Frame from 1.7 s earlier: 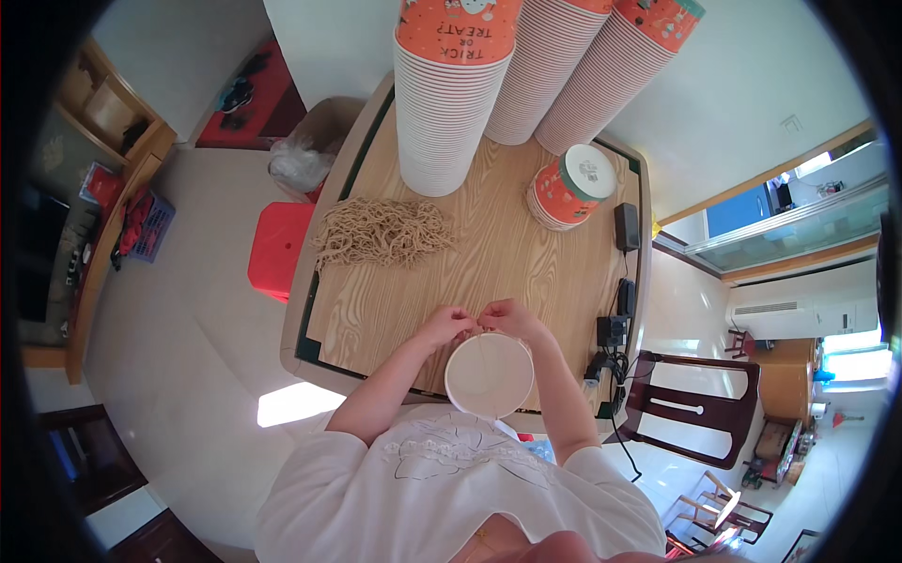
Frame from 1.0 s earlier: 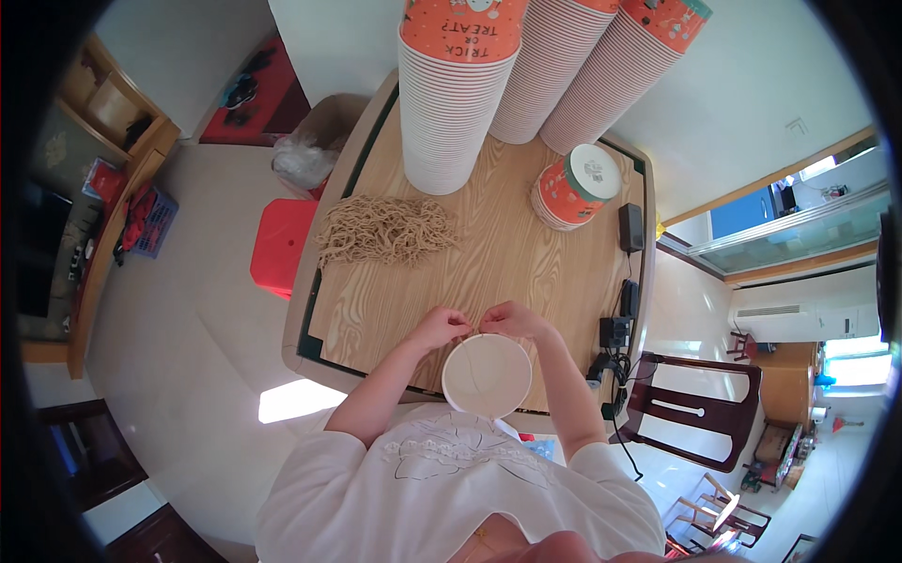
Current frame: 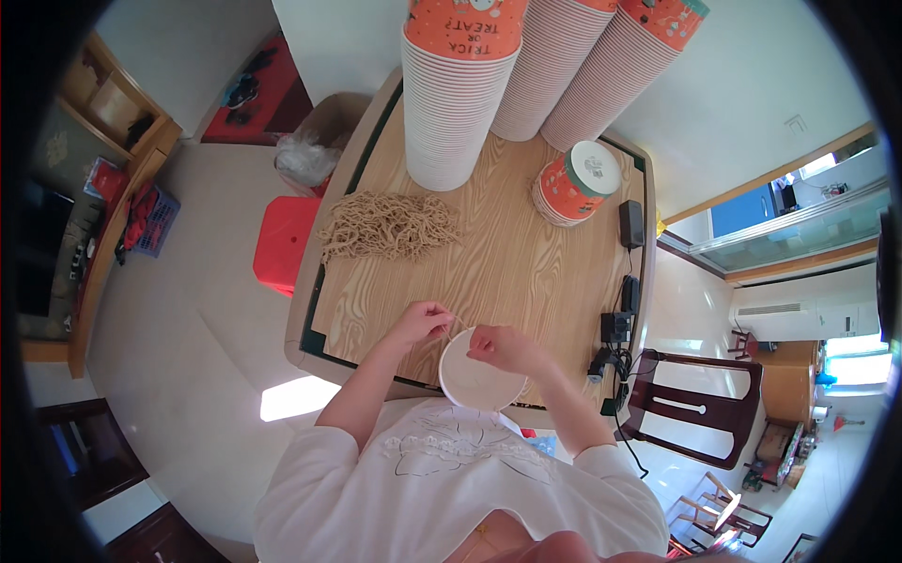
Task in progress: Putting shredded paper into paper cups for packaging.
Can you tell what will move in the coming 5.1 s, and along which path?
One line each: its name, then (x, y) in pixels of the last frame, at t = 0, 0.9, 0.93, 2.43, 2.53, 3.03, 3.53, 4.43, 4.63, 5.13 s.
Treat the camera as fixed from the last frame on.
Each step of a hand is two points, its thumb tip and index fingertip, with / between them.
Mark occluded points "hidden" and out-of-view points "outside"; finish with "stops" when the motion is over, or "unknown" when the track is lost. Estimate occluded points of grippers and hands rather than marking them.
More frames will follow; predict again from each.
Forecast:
orange Halloween paper bucket: (482, 370) (482, 368) (482, 368) (460, 337) (457, 329) (459, 288) (468, 247) (617, 174) (619, 159) (599, 168)
strand of tan paper twine: (461, 325) (458, 322) (458, 322) (503, 306) (503, 305) hidden hidden (592, 184) (596, 187) hidden
left hand: (451, 317)/(450, 320) (458, 317)/(458, 321) (458, 317)/(458, 321) (419, 328)/(424, 304) (415, 323)/(419, 299) (414, 294)/(416, 268) (436, 257)/(425, 223) (569, 195)/(585, 202) (593, 198)/(607, 199) (597, 205)/(609, 209)
right hand: (475, 351)/(480, 347) (462, 319)/(470, 319) (463, 319)/(471, 319) (498, 307)/(497, 293) (500, 306)/(497, 294) (508, 293)/(506, 260) (517, 268)/(516, 257) (637, 232)/(639, 227) (645, 204)/(645, 198) (624, 190)/(622, 186)

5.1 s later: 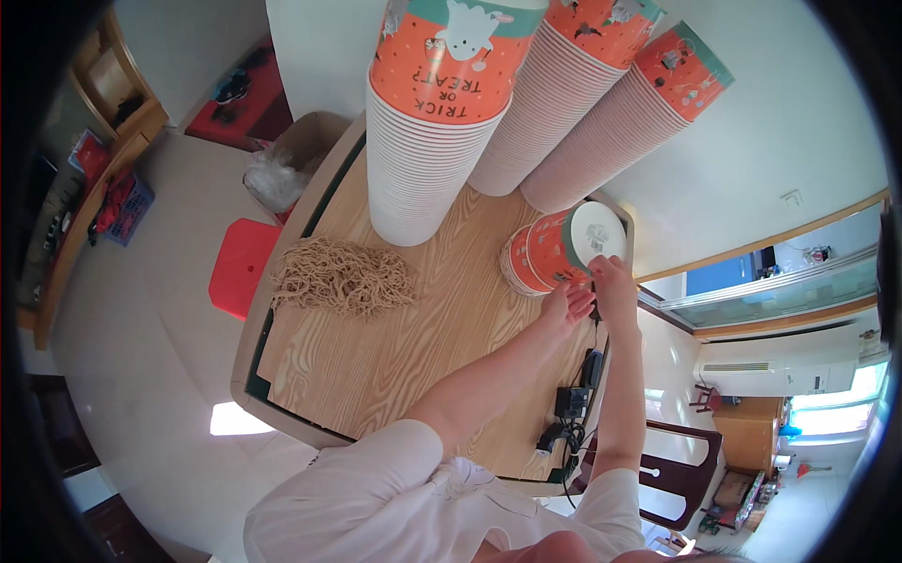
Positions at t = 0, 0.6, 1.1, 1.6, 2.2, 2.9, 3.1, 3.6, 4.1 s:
orange Halloween paper bucket: (575, 243) (554, 250) stops
orange Halloween paper bucket: (454, 52) (454, 52) (461, 45) (459, 38) outside (435, 373) (419, 420) (438, 420) (425, 399)
left hand: (568, 280)/(580, 285) (447, 270)/(450, 271) (371, 83)/(367, 81) (374, 74)/(375, 83) outside/(385, 1) (387, 304)/(398, 291) (386, 372)/(397, 369) (376, 358)/(382, 360) (374, 300)/(369, 301)
right hand: (599, 274)/(597, 269) (570, 260)/(571, 254) (526, 107)/(519, 109) (524, 99)/(519, 107) (586, 20)/(575, 23) (478, 299)/(471, 290) (451, 369)/(441, 359) (470, 382)/(462, 371) (466, 380)/(470, 363)

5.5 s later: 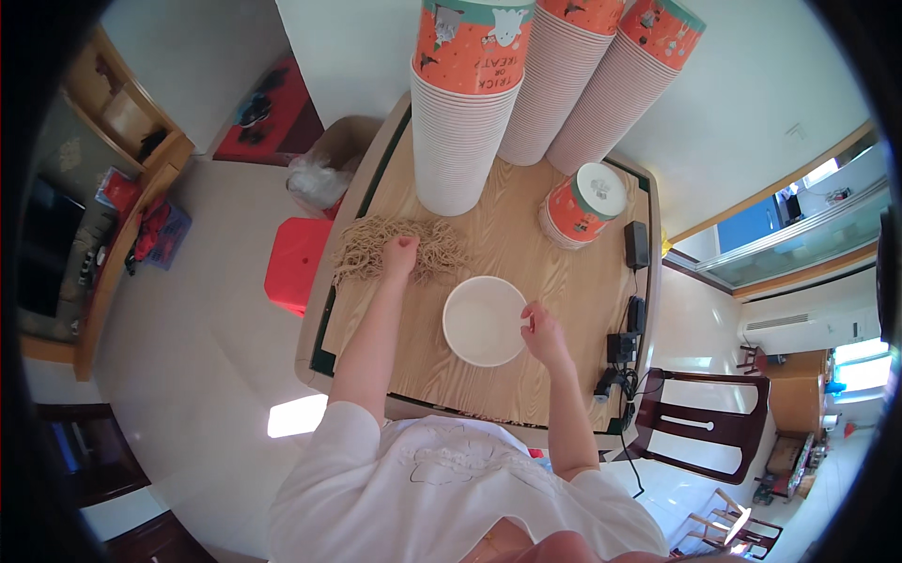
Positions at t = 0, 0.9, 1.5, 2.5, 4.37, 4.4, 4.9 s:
strand of tan paper twine: hidden (412, 244) (381, 219) (417, 394) (515, 320) (515, 320) (497, 327)
left hand: (418, 238)/(415, 242) (414, 237)/(411, 244) (376, 171)/(378, 173) (398, 375)/(401, 361) (511, 326)/(508, 324) (512, 326)/(509, 324) (501, 323)/(499, 324)
right hand: (527, 329)/(528, 317) (533, 328)/(537, 317) (528, 315)/(530, 304) (446, 389)/(443, 387) (522, 316)/(525, 323) (522, 316)/(525, 322) (524, 308)/(528, 295)

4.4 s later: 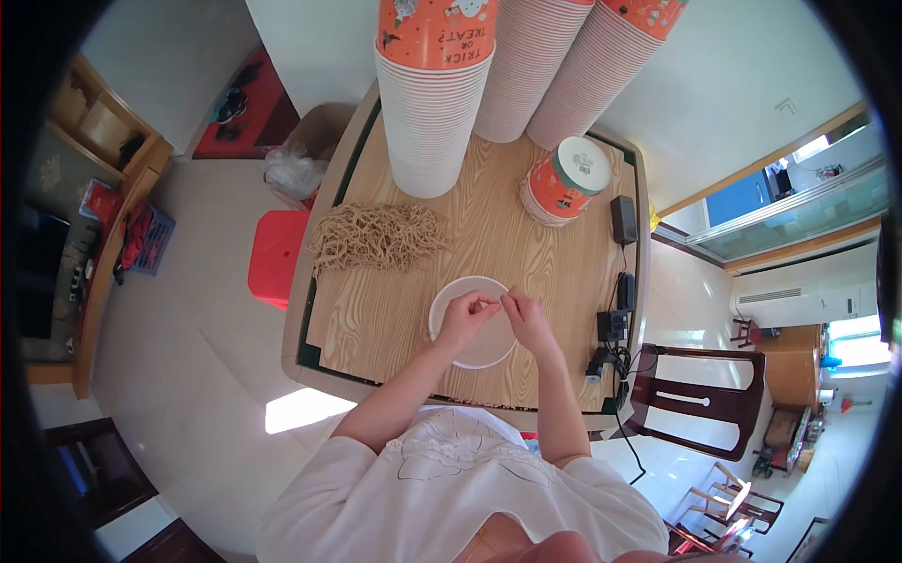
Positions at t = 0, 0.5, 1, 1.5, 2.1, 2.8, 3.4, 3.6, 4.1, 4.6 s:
strand of tan paper twine: (499, 303) (482, 310) (478, 309) (486, 306) (486, 304) (487, 303) (494, 303) (494, 304) (484, 309) (491, 307)
right hand: (506, 298)/(509, 304) (508, 290)/(511, 276) (501, 308)/(496, 295) (501, 309)/(495, 293) (500, 309)/(495, 294) (496, 307)/(495, 299) (499, 300)/(502, 304) (502, 299)/(504, 303) (503, 298)/(498, 293) (500, 304)/(496, 294)

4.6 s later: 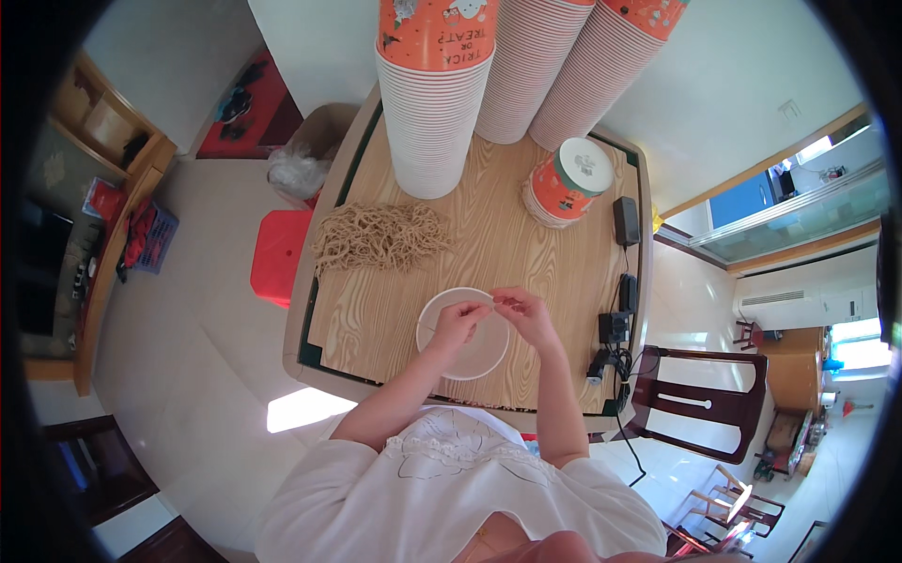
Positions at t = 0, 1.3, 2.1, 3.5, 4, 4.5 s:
orange Halloween paper bucket: (462, 334) (462, 333) (462, 333) (458, 332) (455, 329) (462, 353)
right hand: (501, 305)/(496, 294) (493, 306)/(494, 303) (513, 289)/(506, 297) (497, 300)/(492, 300) stops

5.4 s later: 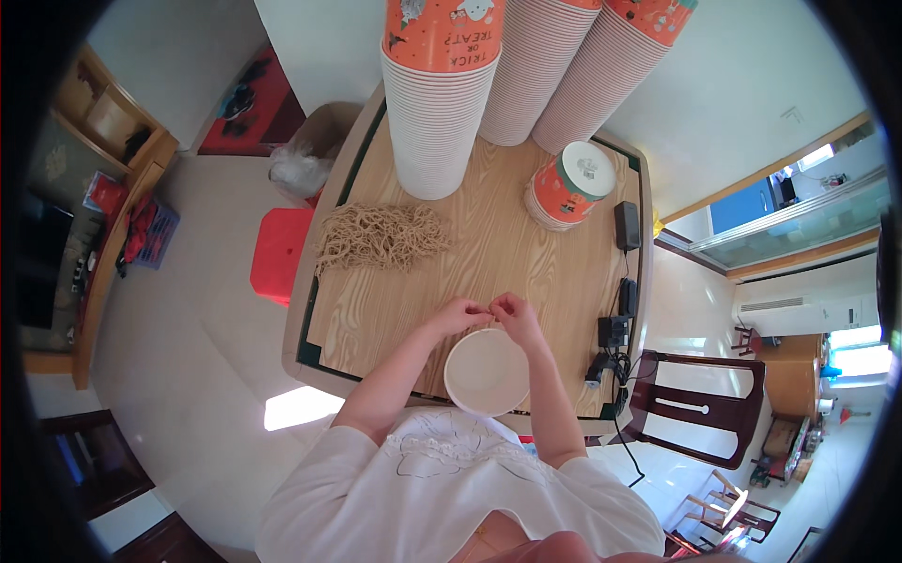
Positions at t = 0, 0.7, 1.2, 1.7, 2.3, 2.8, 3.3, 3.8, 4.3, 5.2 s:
left hand: (488, 320)/(490, 318) (493, 319)/(491, 319) (488, 319)/(486, 319) (486, 320)/(483, 321) (480, 325)/(485, 320) (481, 317)/(481, 318) (476, 306)/(479, 312) stops

